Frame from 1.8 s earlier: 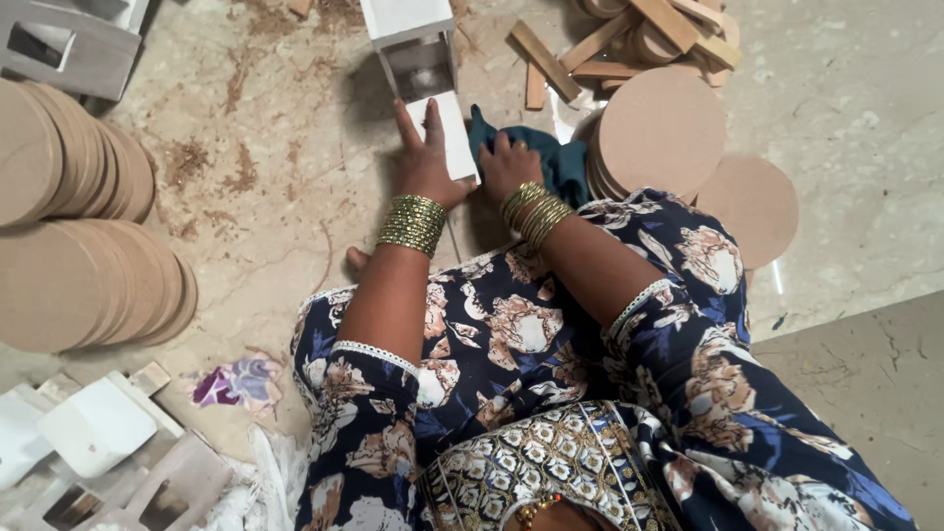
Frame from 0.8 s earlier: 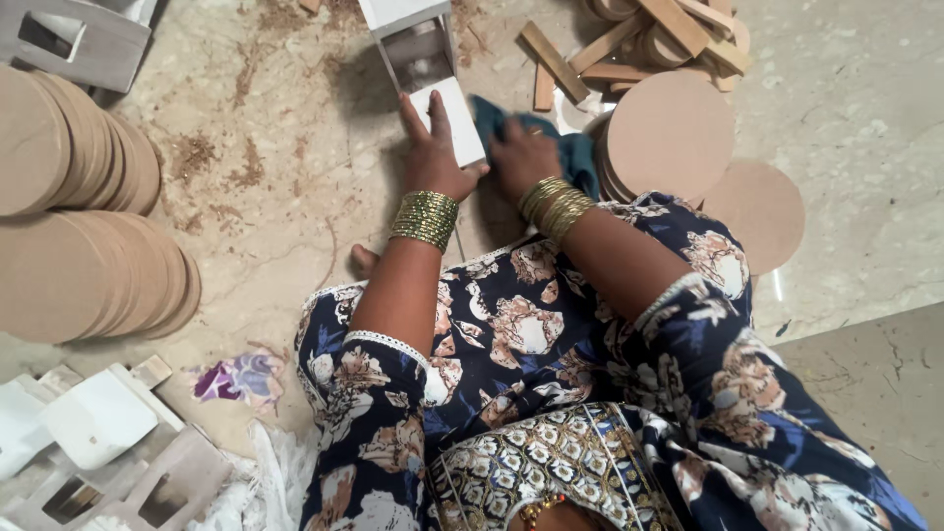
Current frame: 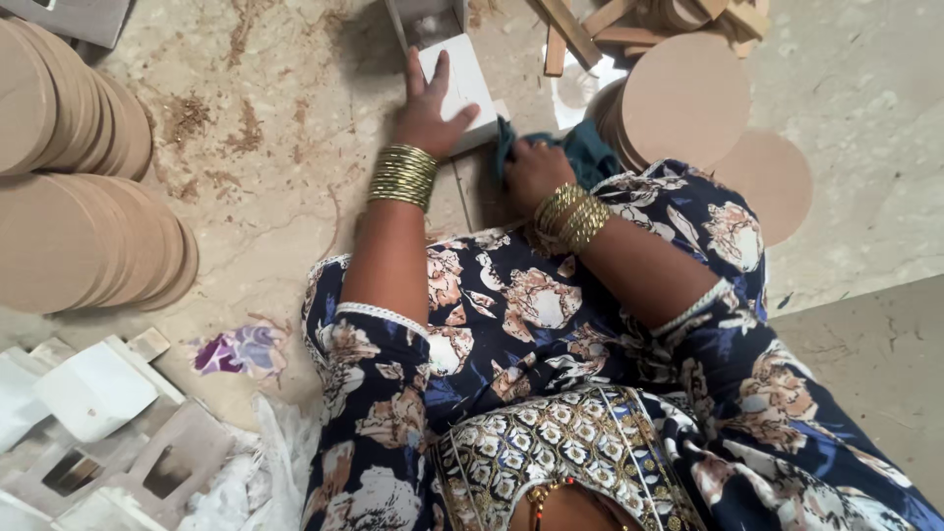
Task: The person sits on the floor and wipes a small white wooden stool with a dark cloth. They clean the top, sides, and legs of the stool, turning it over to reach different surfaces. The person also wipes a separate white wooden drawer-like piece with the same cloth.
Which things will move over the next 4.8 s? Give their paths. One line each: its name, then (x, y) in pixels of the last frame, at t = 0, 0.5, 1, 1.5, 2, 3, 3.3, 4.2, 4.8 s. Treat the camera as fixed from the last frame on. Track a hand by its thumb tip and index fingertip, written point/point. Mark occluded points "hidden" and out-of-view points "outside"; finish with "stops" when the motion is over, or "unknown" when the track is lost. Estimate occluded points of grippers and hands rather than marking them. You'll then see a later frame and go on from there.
white wooden toy vehicle body: (440, 41) (449, 38) (454, 32) (449, 34) (452, 30) (435, 62) (452, 39) (472, 47) (493, 46)
dark teal cloth: (572, 152) (524, 163) (554, 144) (546, 141) (557, 149) (500, 126) (515, 106) (555, 112) (560, 107)
left hand: (480, 106)/(444, 42) (482, 104)/(450, 57) (489, 117)/(472, 57) (488, 94)/(469, 63) (492, 93)/(470, 60) (462, 175)/(419, 94) (477, 182)/(439, 114) (491, 180)/(449, 117) (490, 179)/(467, 119)
right hand: (511, 186)/(513, 180) (418, 180)/(416, 160) (466, 192)/(466, 165) (464, 180)/(460, 151) (563, 166)/(566, 153) (486, 134)/(473, 112) (469, 121)/(452, 84) (439, 120)/(455, 117) (454, 102)/(463, 79)

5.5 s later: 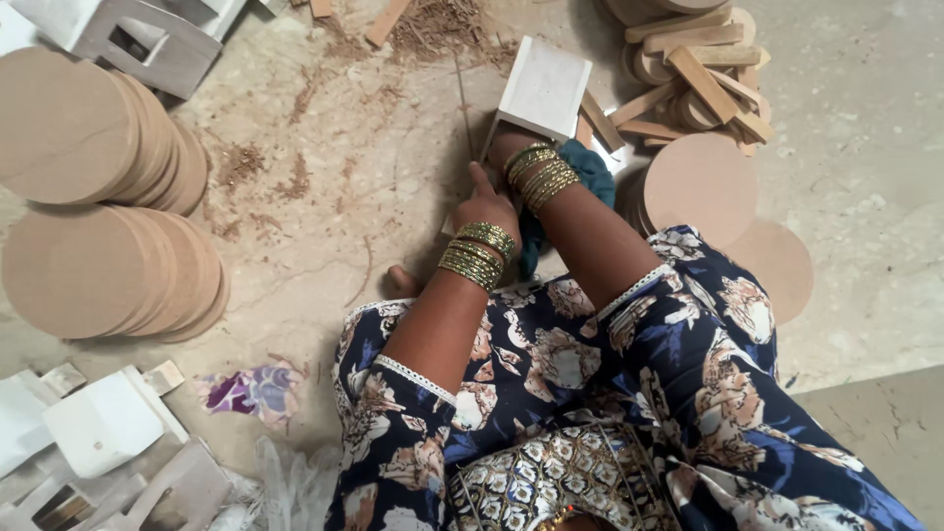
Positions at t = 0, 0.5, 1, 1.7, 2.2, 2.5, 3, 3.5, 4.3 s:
white wooden toy vehicle body: (528, 122) (530, 124) (535, 128) (537, 145) (535, 128) (536, 124) (520, 133) (482, 113) (496, 122)
dark teal cloth: (581, 177) (582, 172) (571, 193) (577, 226) (579, 178) (581, 175) (560, 186) (550, 199) (554, 210)
left hand: (509, 229)/(473, 162) (524, 254)/(486, 158) (527, 252)/(488, 155) (529, 253)/(487, 152) (526, 248)/(485, 151) (518, 233)/(486, 146) (509, 225)/(478, 142) (487, 202)/(445, 129) (489, 206)/(452, 130)
right hand: (479, 162)/(493, 147) (493, 133)/(504, 120) (492, 163)/(503, 158) (583, 212)/(577, 203) (502, 147)/(511, 141) (497, 157)/(495, 147) (594, 144)/(593, 122) (528, 191)/(516, 164) (530, 198)/(512, 179)

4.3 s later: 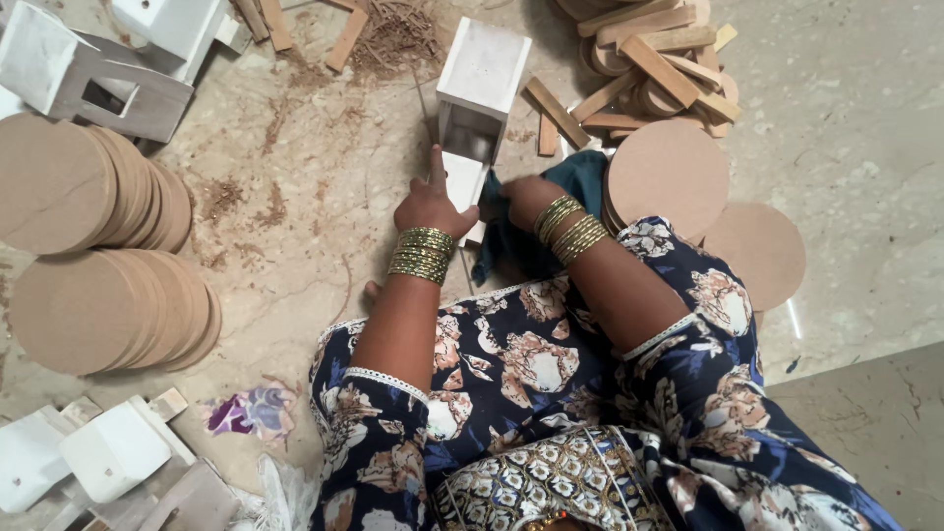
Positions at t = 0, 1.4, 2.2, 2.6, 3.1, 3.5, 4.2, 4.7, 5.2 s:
white wooden toy vehicle body: (472, 130) (425, 121) (425, 117) (417, 114) (399, 122) (449, 120) (479, 143) (440, 152) (396, 145)
dark teal cloth: (543, 209) (545, 197) (526, 187) (505, 187) (480, 227) (490, 241) (561, 174) (526, 230) (486, 230)
left hand: (474, 212)/(431, 142) (430, 174)/(411, 158) (436, 165)/(394, 157) (425, 155)/(394, 167) (420, 170)/(379, 170) (441, 184)/(404, 150) (424, 202)/(413, 157) (378, 173)/(378, 130) (458, 207)/(372, 179)
right hand: (516, 200)/(498, 183) (477, 225)/(468, 218) (464, 219)/(464, 211) (512, 150)/(510, 141) (471, 175)/(474, 149) (453, 178)/(472, 139) (587, 110)/(594, 83) (494, 170)/(497, 145) (473, 204)/(465, 169)

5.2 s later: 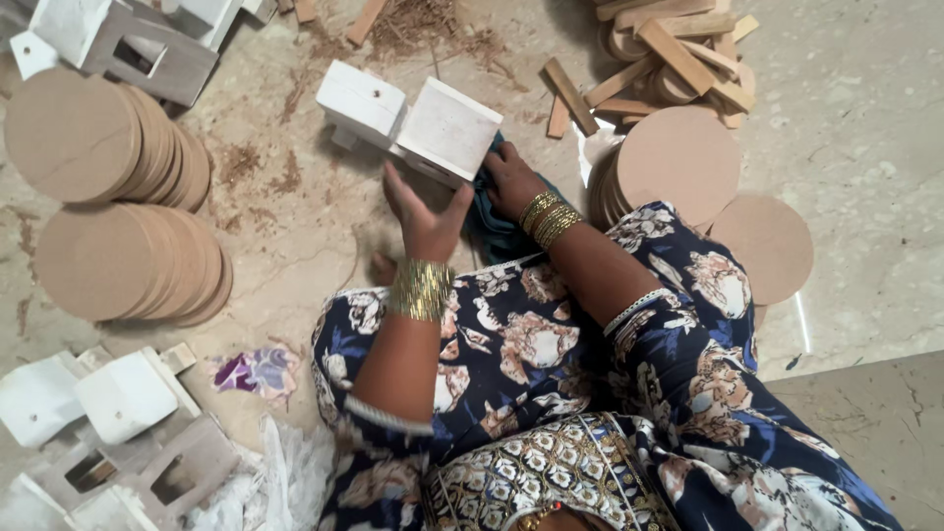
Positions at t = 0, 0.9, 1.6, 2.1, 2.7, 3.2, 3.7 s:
white wooden toy vehicle body: (411, 124) (407, 131) (442, 122) (485, 123) (508, 128) (505, 114) (505, 121)
dark teal cloth: (496, 214) (510, 220) (518, 226) (527, 215) (487, 198) (495, 206) (494, 214)
left hand: (468, 186)/(386, 155) (464, 169)/(390, 119) (498, 156)/(428, 103) (444, 165)/(401, 119) (457, 175)/(416, 140) (456, 169)/(418, 126) (458, 172)/(411, 127)
right hand: (484, 188)/(479, 152) (482, 198)/(479, 171) (502, 188)/(512, 183) (498, 205)/(500, 167) (462, 138)/(467, 123) (445, 134)/(457, 145) (456, 173)/(461, 157)

